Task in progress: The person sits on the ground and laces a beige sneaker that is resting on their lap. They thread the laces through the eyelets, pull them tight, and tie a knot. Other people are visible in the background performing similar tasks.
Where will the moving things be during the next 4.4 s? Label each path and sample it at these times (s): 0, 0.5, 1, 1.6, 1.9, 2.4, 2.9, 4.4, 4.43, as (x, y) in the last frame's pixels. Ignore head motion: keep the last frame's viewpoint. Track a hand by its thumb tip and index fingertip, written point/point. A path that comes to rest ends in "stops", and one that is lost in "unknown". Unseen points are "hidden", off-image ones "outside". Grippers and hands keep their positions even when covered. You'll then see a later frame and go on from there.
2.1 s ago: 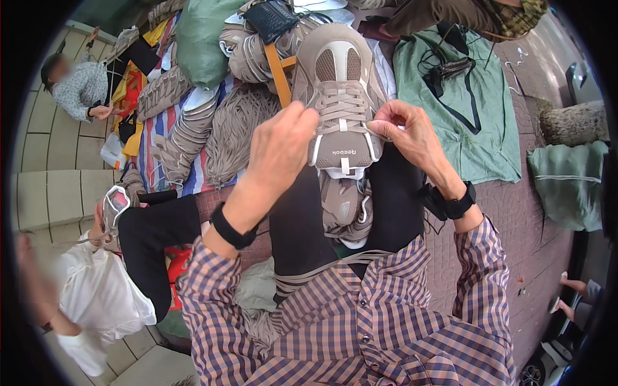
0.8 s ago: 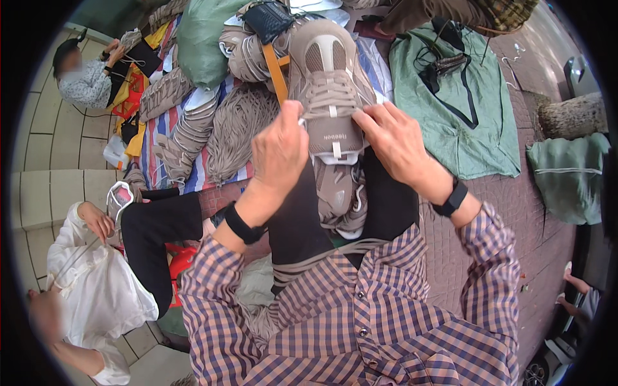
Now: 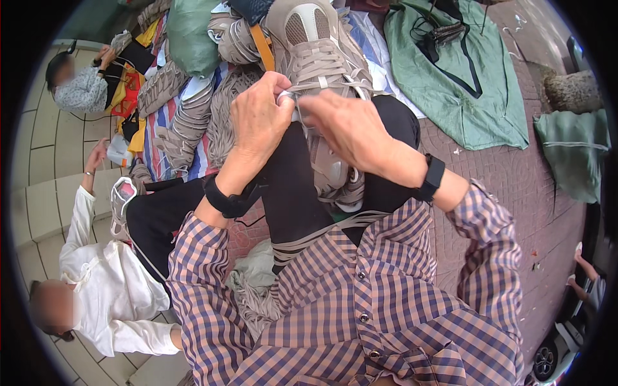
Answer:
beige laced sneaker upper: (317, 60) (329, 65) (318, 66) (311, 65) (308, 66) (311, 67) (316, 70) (327, 66) (327, 66)
beige flat shoelace: (321, 79) (318, 81) (322, 79) (327, 70) (327, 71) (326, 73) (329, 70) (325, 81) (323, 81)
left hand: (282, 97)/(283, 86) (290, 102)/(292, 89) (307, 98)/(305, 95) (339, 99)/(329, 93) (341, 103)/(331, 98) (344, 107)/(332, 98) (209, 233)/(188, 219) (150, 186)/(148, 180) (146, 193)/(145, 185)
right hand: (315, 129)/(313, 116) (351, 178)/(352, 176) (506, 130)/(498, 133) (452, 143)/(450, 142) (377, 97)/(375, 89) (391, 87)/(383, 82) (392, 69)/(370, 58) (521, 117)/(514, 101) (522, 116)/(516, 100)

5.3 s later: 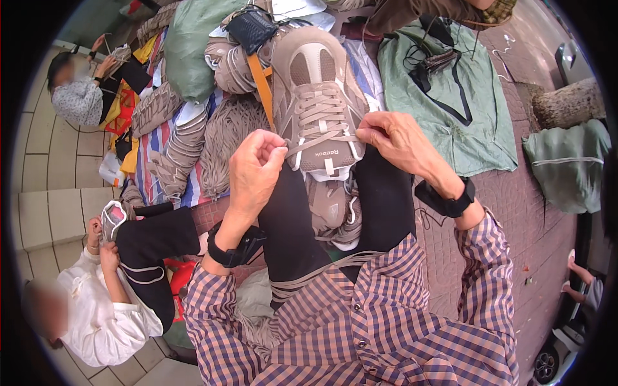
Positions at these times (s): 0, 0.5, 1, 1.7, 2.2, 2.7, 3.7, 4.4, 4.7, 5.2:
beige flat shoelace: (323, 124) (322, 122) (322, 116) (319, 110) (323, 127) (326, 123) (322, 127) (320, 120) (324, 125) (323, 125)
left hand: (280, 148)/(279, 147) (290, 144)/(284, 146) (300, 155)/(289, 135) (301, 150)/(306, 137) (330, 258)/(335, 253) (314, 170)/(305, 157) (276, 160)/(270, 161) (365, 173)/(376, 178) (260, 201)/(263, 210) (165, 180)/(168, 170)
right hand: (363, 136)/(369, 134) (354, 128)/(361, 129) (356, 145)/(362, 128) (359, 149)/(350, 127) (361, 235)/(351, 228) (350, 190)/(331, 196) (319, 195)/(311, 199) (352, 136)/(354, 127) (370, 130)/(374, 121) (335, 198)/(330, 172)

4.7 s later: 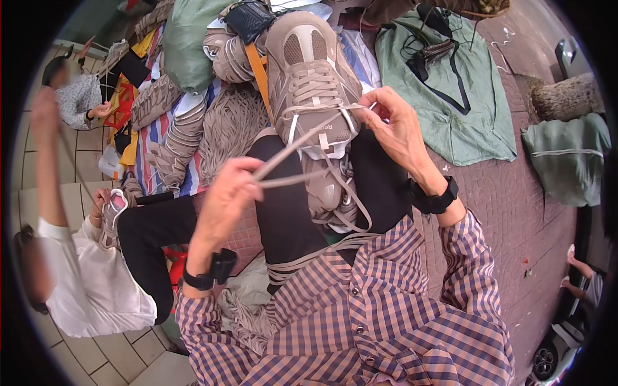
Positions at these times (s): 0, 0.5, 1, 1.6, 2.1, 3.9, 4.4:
left hand: (255, 182)/(258, 191) (162, 164)/(165, 154) (185, 130)/(190, 123) (283, 130)/(284, 128) (281, 130)/(279, 129) (307, 159)/(308, 153) (326, 255)/(326, 250)
right hand: (363, 111)/(367, 103) (330, 179)/(325, 154) (476, 94)/(469, 83) (421, 96)/(411, 92) (361, 114)/(362, 118) (351, 133)/(347, 122) (356, 257)/(352, 252)

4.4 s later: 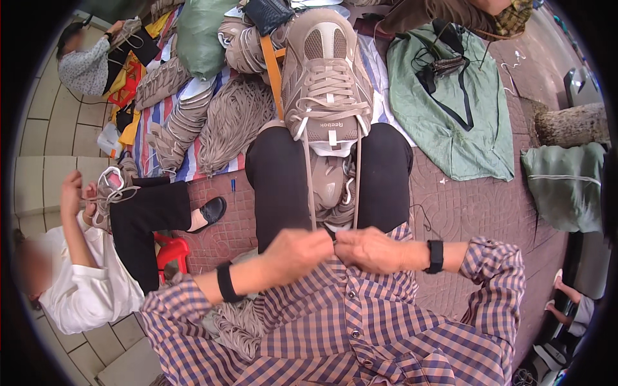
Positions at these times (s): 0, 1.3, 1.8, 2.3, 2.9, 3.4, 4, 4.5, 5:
beige laced sneaker upper: (328, 83) (329, 82) (328, 81) (325, 79) (338, 91) (305, 93) (294, 101) (293, 96) (307, 82)
beige flat shoelace: (330, 100) (335, 105) (340, 109) (344, 102) (295, 111) (295, 111) (295, 111) hidden hidden
beige sneaker upper with white tongue stripe: hidden hidden hidden hidden hidden (267, 181) (265, 180) (245, 145) (248, 136)
left hand: (321, 252)/(321, 247) (300, 116)/(296, 114) (297, 122)/(296, 113) (312, 136)/(316, 119) (272, 146)/(272, 135) (333, 216)/(313, 191) (311, 219)/(305, 183) (328, 205)/(329, 196) (265, 176)/(258, 164)
right hand: (350, 257)/(347, 252) (372, 123)/(375, 119) (357, 140)/(356, 129) (308, 168)/(309, 180) (367, 72)/(373, 76) (335, 103)/(341, 89) (328, 151)/(337, 118) (289, 196)/(267, 179) (339, 130)/(320, 114)

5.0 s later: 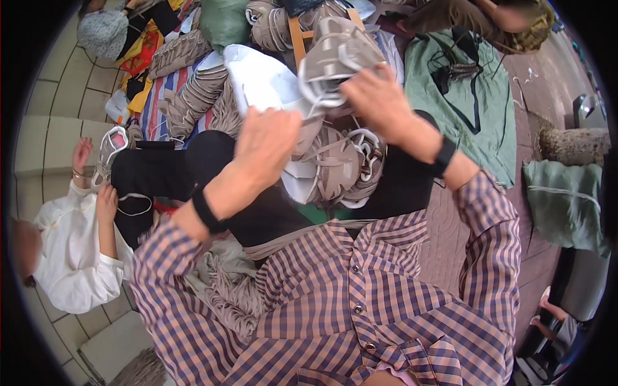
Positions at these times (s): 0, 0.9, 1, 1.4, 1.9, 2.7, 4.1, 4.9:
beige sneaker upper with white tongue stripe: (275, 101) (353, 77) (345, 75) (359, 82) (361, 86) (362, 86) (365, 82) (365, 82)
beige flat shoelace: hidden hidden hidden hidden hidden hidden (383, 166) (345, 147)
left hand: (287, 143)/(282, 130) (333, 116)/(307, 88) (335, 104)/(307, 76) (316, 126)/(312, 93) (317, 116)/(322, 84) (309, 110)/(301, 103) (362, 150)/(367, 137) (168, 163)/(167, 153)
right hand: (362, 110)/(348, 92) (374, 149)/(369, 125) (370, 123)/(374, 91) (398, 122)/(399, 94) (402, 128)/(399, 120) (394, 118)/(392, 108) (400, 173)/(382, 141) (528, 166)/(528, 153)

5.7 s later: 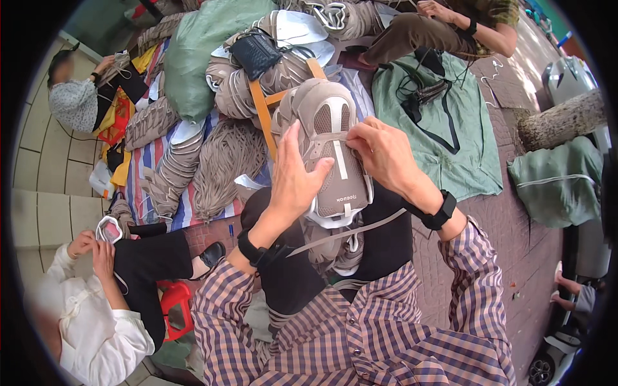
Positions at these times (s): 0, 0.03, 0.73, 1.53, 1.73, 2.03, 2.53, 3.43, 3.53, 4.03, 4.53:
beige sneaker upper with white tongue stripe: (334, 154) (334, 154) (335, 155) (326, 154) (326, 153) (325, 152) (328, 153) (324, 144) stops
beige flat shoelace: (352, 231) (352, 231) (354, 234) (337, 235) (340, 232) (338, 233) (333, 236) (328, 133) (332, 148) (346, 300) (328, 132)
left hand: (327, 161)/(293, 121) (329, 162)/(294, 121) (332, 166)/(303, 124) (322, 162)/(305, 120) (323, 165)/(307, 121) (322, 157)/(312, 122) (306, 147)/(305, 137) (139, 248)/(124, 236) (103, 283)/(98, 277) unknown
right hand: (355, 143)/(354, 140) (355, 144)/(354, 141) (349, 143)/(348, 137) (341, 141)/(339, 124) (349, 141)/(344, 127) (342, 143)/(342, 124) (375, 156)/(374, 139) (535, 182)/(538, 161) (552, 193)/(555, 178) (580, 230)/(581, 221) (425, 161)/(417, 163)

